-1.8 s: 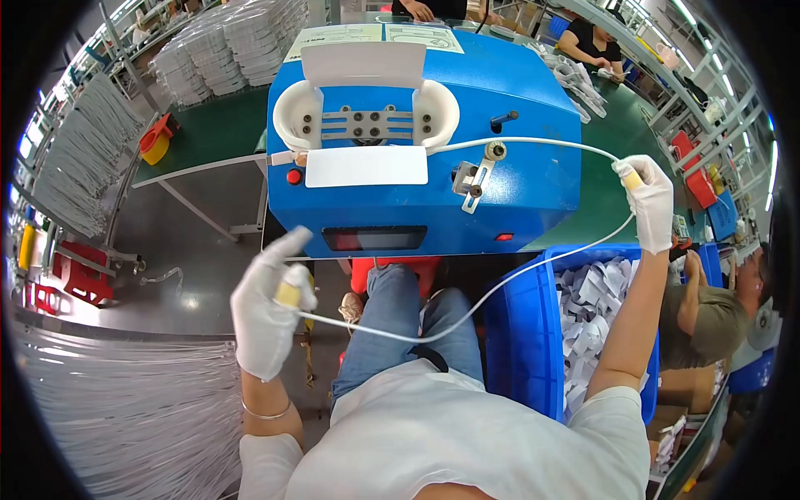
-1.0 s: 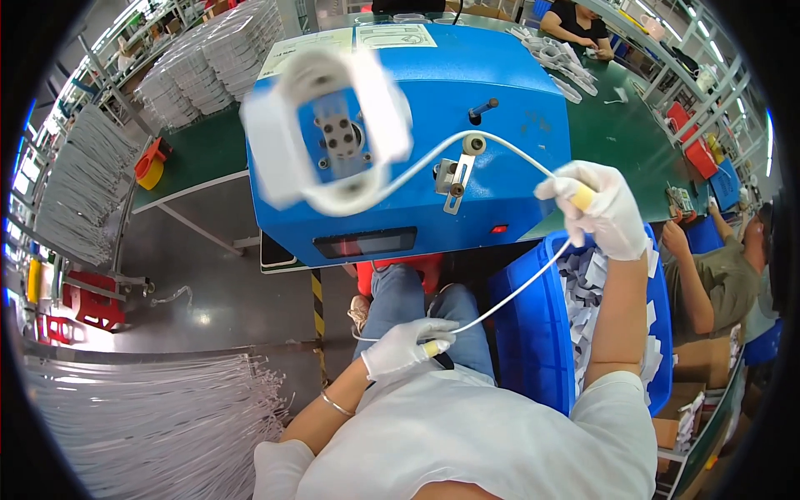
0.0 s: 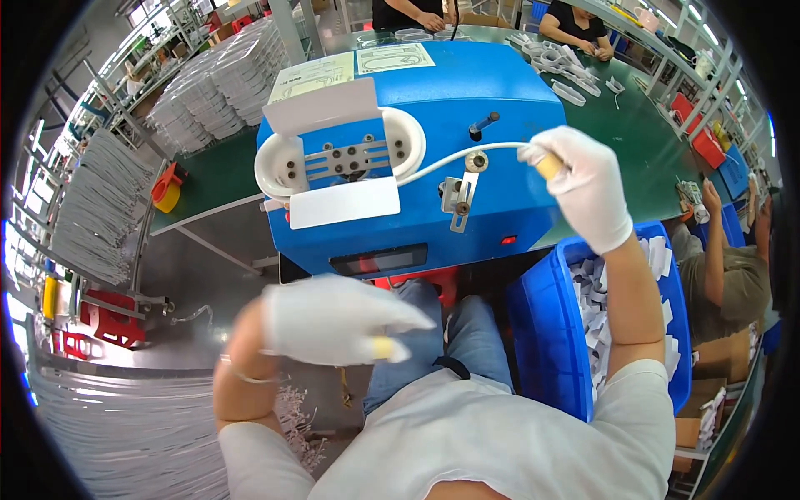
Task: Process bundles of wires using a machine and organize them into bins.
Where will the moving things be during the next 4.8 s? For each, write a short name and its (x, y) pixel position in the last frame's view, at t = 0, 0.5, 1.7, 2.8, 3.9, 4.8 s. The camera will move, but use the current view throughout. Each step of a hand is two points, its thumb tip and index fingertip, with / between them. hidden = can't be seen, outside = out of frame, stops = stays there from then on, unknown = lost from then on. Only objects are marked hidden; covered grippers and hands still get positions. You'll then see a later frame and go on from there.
white cable: (419, 172) (420, 163) (319, 123) (305, 118) (262, 171) (474, 323)
white cardboard cable sleeve: (344, 201) (344, 201) (358, 195) (371, 192) (367, 184) (433, 348)
left hand: (399, 360)/(422, 327) (252, 65)/(279, 55) (300, 130)/(300, 112) (312, 128)/(307, 103) (266, 183)/(262, 145) (419, 319)/(422, 309)
right hand: (539, 151)/(532, 151) (518, 70)/(519, 69) (395, 121)/(374, 95) (354, 102)/(338, 95) (352, 127)/(343, 105) (458, 331)/(451, 314)

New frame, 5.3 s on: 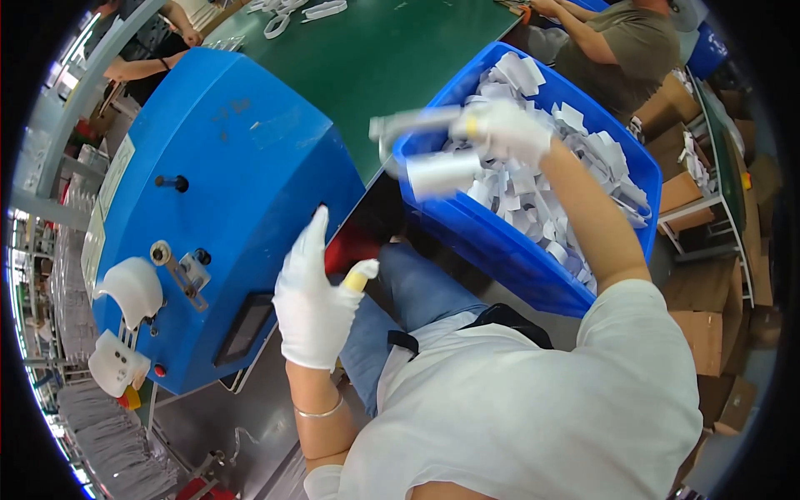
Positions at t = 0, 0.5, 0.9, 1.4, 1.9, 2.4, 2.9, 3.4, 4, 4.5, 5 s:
white cable: (394, 152) (448, 24) (448, 24) (448, 24) hidden hidden hidden hidden hidden hidden hidden
white cardboard cable sleeve: (435, 160) (449, 17) hidden hidden hidden hidden hidden hidden hidden hidden hidden
white cardboard cable sleeve: hidden hidden (424, 184) (137, 373) (137, 375) (143, 363) (148, 344) (147, 352) stops
white cable: hidden hidden hidden hidden hidden hidden hidden hidden outside (404, 356) (342, 379)
left hand: (373, 265)/(331, 215) (315, 342)/(296, 322) (354, 272)/(358, 245) (113, 371)/(94, 362) (92, 370)/(79, 356) (89, 360)/(99, 336) (168, 332)/(176, 310) outside unknown
right hand: (461, 123)/(461, 130) (511, 85)/(509, 70) (470, 194)/(463, 193) (266, 371)/(238, 389) (106, 268)/(107, 247) (116, 268)/(105, 261) (89, 304)/(91, 289) (144, 191)/(101, 184) (145, 289)/(116, 271) (235, 452)/(246, 425) (468, 76)/(444, 84)

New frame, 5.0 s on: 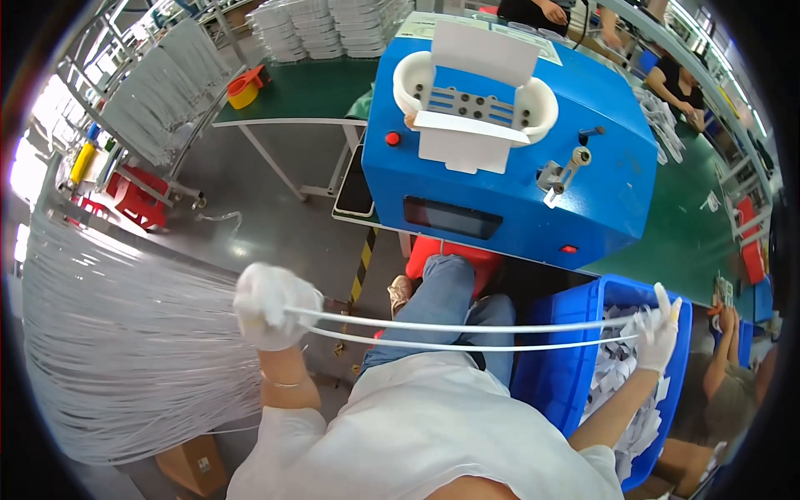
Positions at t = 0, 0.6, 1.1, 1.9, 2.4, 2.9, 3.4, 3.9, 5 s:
white cable: (481, 330) (556, 227) (552, 261) (617, 308) (605, 249) (630, 278) (646, 209) (612, 196) (541, 138)
left hand: (243, 304)/(271, 320) (418, 168)/(428, 169) (398, 96)/(398, 102) (340, 333)/(337, 328) (320, 397)/(309, 394) (349, 355)/(326, 374) (456, 354)/(443, 362) (481, 357)/(481, 357) (472, 20)/(495, 23)
right hand: (673, 301)/(661, 287) (649, 287)/(643, 291) (635, 243)/(631, 243) (659, 165)/(656, 171) (661, 162)/(654, 166) (677, 204)/(671, 210) (663, 230)/(659, 241) (633, 232)/(626, 255) (618, 102)/(616, 95)

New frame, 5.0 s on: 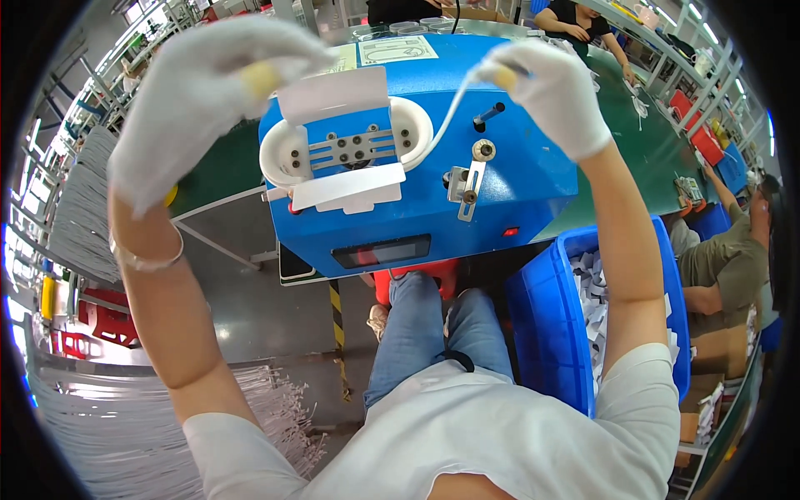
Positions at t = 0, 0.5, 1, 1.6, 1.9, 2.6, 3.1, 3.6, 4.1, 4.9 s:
white cardboard cable sleeve: (349, 189) (356, 187) (364, 183) (374, 177) (379, 173) (388, 171) (381, 170) (339, 207) (611, 150) (611, 150)
white cable: (431, 144) (435, 131) (358, 101) (358, 98) (354, 94) (379, 100) (302, 145) (230, 153) (619, 165) (619, 165)
left hand: (291, 78)/(317, 65) (275, 102)/(297, 90) (291, 116)/(300, 100) (299, 109)/(299, 69) (314, 117)/(310, 87) (310, 113)/(309, 100) (279, 176)/(266, 137) (345, 221)/(337, 171) (360, 311)/(342, 265) (469, 281)/(474, 254)
right hand: (498, 69)/(494, 63) (383, 29)/(372, 11) (385, 103)/(371, 92) (348, 92)/(345, 91) (362, 101)/(343, 94) (332, 101)/(347, 95) (367, 110)/(350, 87) (384, 96)/(368, 87) (627, 206)/(626, 201) (613, 237)/(603, 222)

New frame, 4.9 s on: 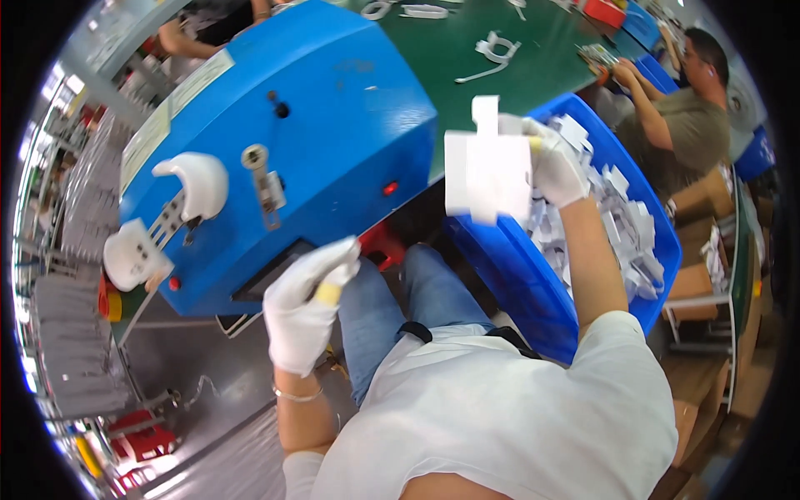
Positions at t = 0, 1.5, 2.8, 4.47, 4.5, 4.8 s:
white cardboard cable sleeve: (488, 169) (163, 278) (176, 264) stops
white cable: hidden hidden outside (273, 389) (279, 393) (315, 272)
left hand: (347, 271)/(340, 240) (109, 258)/(105, 241) (166, 499)/outside (185, 456)/(213, 438) (199, 439)/(233, 414) (192, 327)/(224, 305)
right hand: (513, 139)/(496, 128) (187, 151)/(182, 139) (208, 215)/(154, 242) (477, 155)/(452, 135) (443, 200)/(413, 167) (413, 236)/(410, 236)

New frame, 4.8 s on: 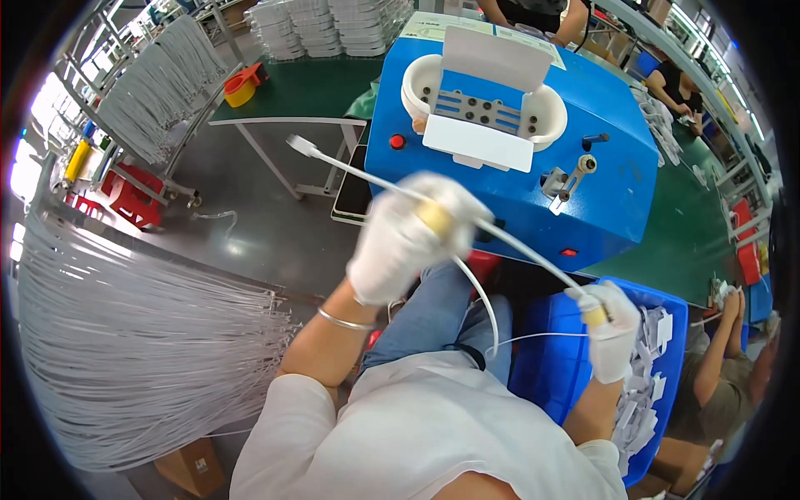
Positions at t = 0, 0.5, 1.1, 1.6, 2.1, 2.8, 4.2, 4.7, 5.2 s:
white cable: (538, 259) (566, 303) (626, 307) (656, 266) (661, 204) (624, 192) (536, 111) (494, 73) (483, 70)
left hand: (448, 194)/(463, 207) (394, 95)/(396, 100) (403, 111)/(391, 105) (335, 200)/(323, 166) (458, 305)/(469, 291) (463, 353)/(476, 336) (407, 47)/(423, 49) (456, 66)/(465, 59) (463, 79)/(478, 41)
right hand: (582, 298)/(576, 295) (637, 261)/(632, 261) (690, 199)/(681, 197) (675, 189)/(670, 191) (676, 222)/(671, 231) (645, 218)/(643, 219) (541, 78)/(532, 55) (514, 72)/(509, 71) (510, 74)/(504, 71)

